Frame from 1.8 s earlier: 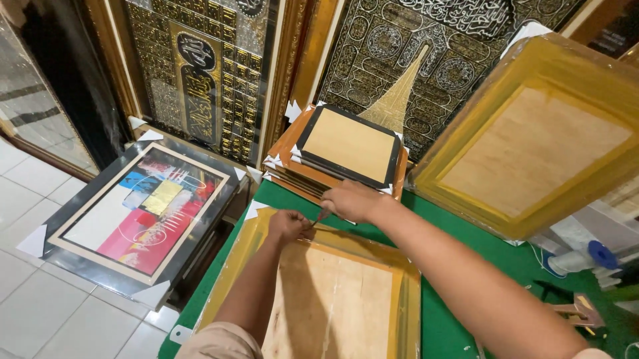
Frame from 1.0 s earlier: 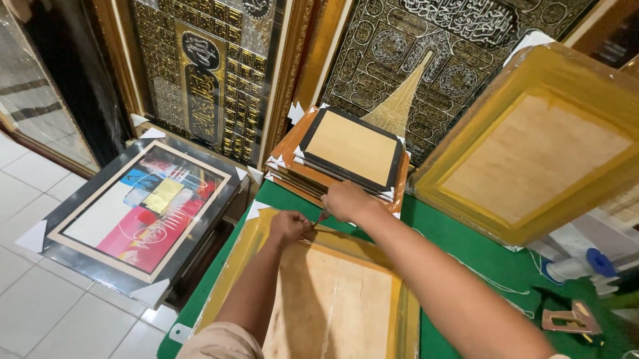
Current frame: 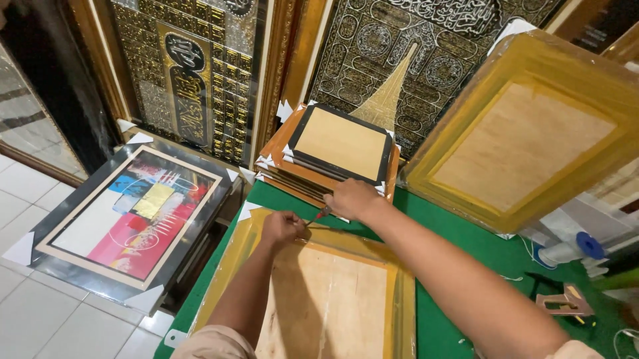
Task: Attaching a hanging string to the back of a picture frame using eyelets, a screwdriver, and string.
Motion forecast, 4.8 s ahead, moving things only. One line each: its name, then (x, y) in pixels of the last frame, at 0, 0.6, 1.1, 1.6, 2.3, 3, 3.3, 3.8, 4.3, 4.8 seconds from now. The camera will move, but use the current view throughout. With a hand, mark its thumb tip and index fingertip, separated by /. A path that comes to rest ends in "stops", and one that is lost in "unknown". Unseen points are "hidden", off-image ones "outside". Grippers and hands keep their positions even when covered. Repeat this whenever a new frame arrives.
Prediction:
red and clear handled screwdriver: (324, 211) (316, 210) (314, 214) (315, 217) (319, 210) (319, 218) (311, 217) stops
right hand: (325, 192)/(337, 202) (310, 195)/(324, 214) (317, 213)/(314, 214) (332, 211)/(316, 218) (328, 205)/(313, 196) (323, 217)/(323, 201) (313, 211)/(313, 218) (325, 205)/(318, 192) (316, 197)/(329, 212) (322, 207)/(316, 206)

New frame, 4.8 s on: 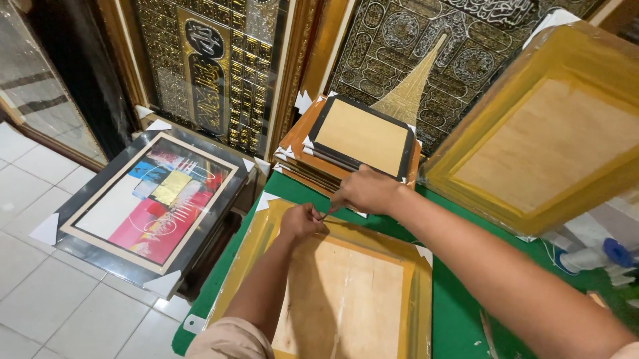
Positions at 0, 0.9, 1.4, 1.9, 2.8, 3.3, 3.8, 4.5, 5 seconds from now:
red and clear handled screwdriver: (333, 207) (331, 209) (332, 208) (334, 210) (458, 334) (456, 341) stops
left hand: (325, 227)/(318, 222) (325, 229)/(318, 223) (326, 230)/(318, 223) (324, 229)/(318, 223) (312, 292)/(299, 259) (314, 296)/(303, 262) (405, 350)/(400, 319) (549, 349)/(545, 323) (558, 338)/(552, 319)
right hand: (342, 201)/(335, 200) (328, 198)/(330, 207) (345, 200)/(331, 197) (337, 195)/(345, 212) (459, 355)/(470, 348) outside/(473, 350) outside (570, 332)/(564, 323) (547, 286)/(546, 289)

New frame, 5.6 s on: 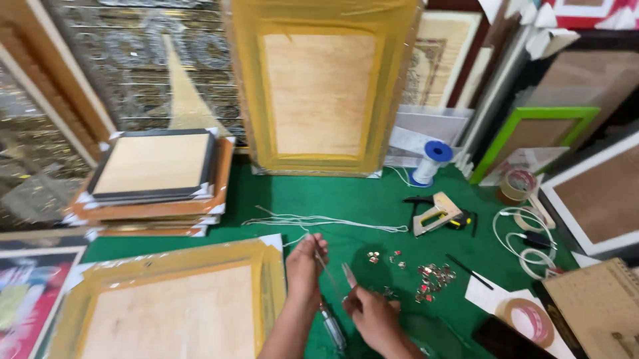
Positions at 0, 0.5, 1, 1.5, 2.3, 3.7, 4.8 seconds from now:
white hanging string: (327, 271) (245, 292) outside outside outside outside outside
left hand: (309, 237)/(320, 236) (133, 302)/(154, 287) outside outside outside outside outside
right hand: (347, 305)/(346, 304) (329, 301)/(330, 306) outside outside outside outside outside

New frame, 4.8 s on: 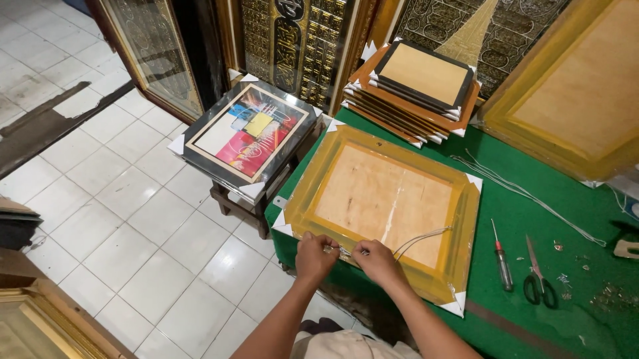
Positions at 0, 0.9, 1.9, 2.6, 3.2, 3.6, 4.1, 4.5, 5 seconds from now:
white hanging string: (397, 249) (395, 251) (397, 251) (397, 252) (399, 253) (398, 252) (362, 251) (374, 249) (380, 242)
left hand: (339, 252)/(336, 251) (338, 250)/(336, 250) (338, 249)/(335, 251) (336, 250)/(335, 248) (335, 247)/(335, 245) (335, 233)/(334, 234) (347, 207)/(342, 202) (384, 211)/(376, 199) (388, 221)/(383, 208)
right hand: (352, 254)/(352, 258) (349, 253)/(350, 255) (344, 252)/(344, 246) (343, 251)/(346, 249) (342, 257)/(345, 249) (344, 254)/(343, 238) (404, 260)/(403, 251) (418, 239)/(412, 251) (404, 224)/(400, 203)

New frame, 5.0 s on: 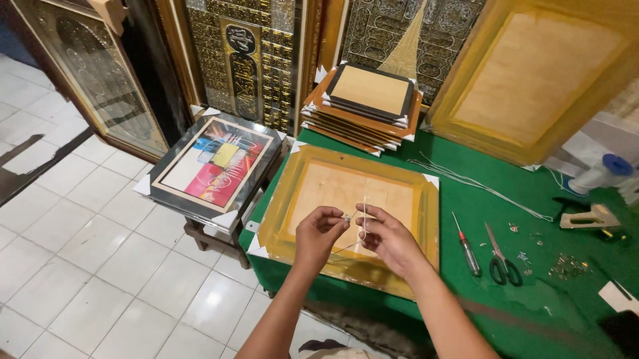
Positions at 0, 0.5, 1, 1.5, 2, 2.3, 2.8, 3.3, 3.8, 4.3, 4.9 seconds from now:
white hanging string: (344, 245) (332, 233) (314, 197) (305, 221) (311, 209) (317, 184) (313, 162) (319, 160) (315, 192) (318, 182) (318, 178)
left hand: (348, 224)/(342, 212) (334, 224)/(326, 208) (312, 204)/(320, 212) (305, 186)/(312, 194) (306, 180)/(318, 190) (299, 179)/(323, 186) (313, 162)/(318, 165) (330, 154)/(330, 159) (322, 159)/(319, 159) (327, 136)/(324, 148) (324, 128)/(321, 148)
right hand: (364, 225)/(359, 206) (336, 216)/(335, 214) (365, 141)/(362, 143) (312, 269)/(310, 235) (315, 212)/(307, 212) (321, 149)/(312, 149) (376, 130)/(370, 123) (391, 140)/(390, 137) (365, 153)/(366, 155) (338, 147)/(339, 143) (343, 145)/(340, 142)

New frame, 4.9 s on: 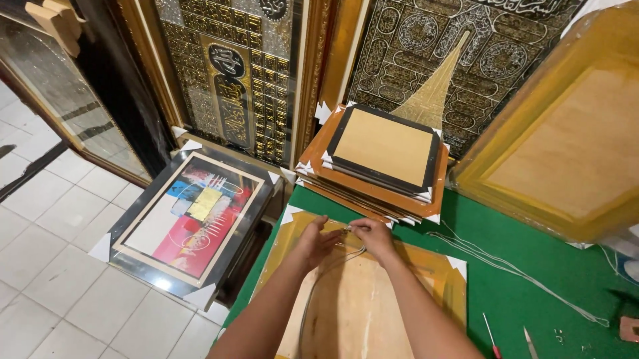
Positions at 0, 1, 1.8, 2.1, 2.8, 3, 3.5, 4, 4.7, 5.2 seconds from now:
white hanging string: (318, 277) (312, 284) (310, 286) (310, 286) (308, 290) (309, 290) (308, 295) stops
left hand: (326, 214)/(322, 227) (323, 208)/(318, 228) (324, 209)/(318, 229) (324, 209)/(320, 229) (331, 213)/(325, 230) (337, 228)/(323, 226) (335, 243)/(330, 224) (337, 245)/(330, 233) (337, 241)/(329, 229) (335, 239)/(328, 224)
right hand: (351, 230)/(347, 223) (348, 236)/(347, 228) (345, 238)/(345, 232) (345, 236)/(344, 231) (341, 240)/(339, 233) (343, 241)/(338, 234) (341, 243)/(340, 236) (341, 242)/(339, 236) (340, 242)/(337, 235) (340, 243)/(337, 231)

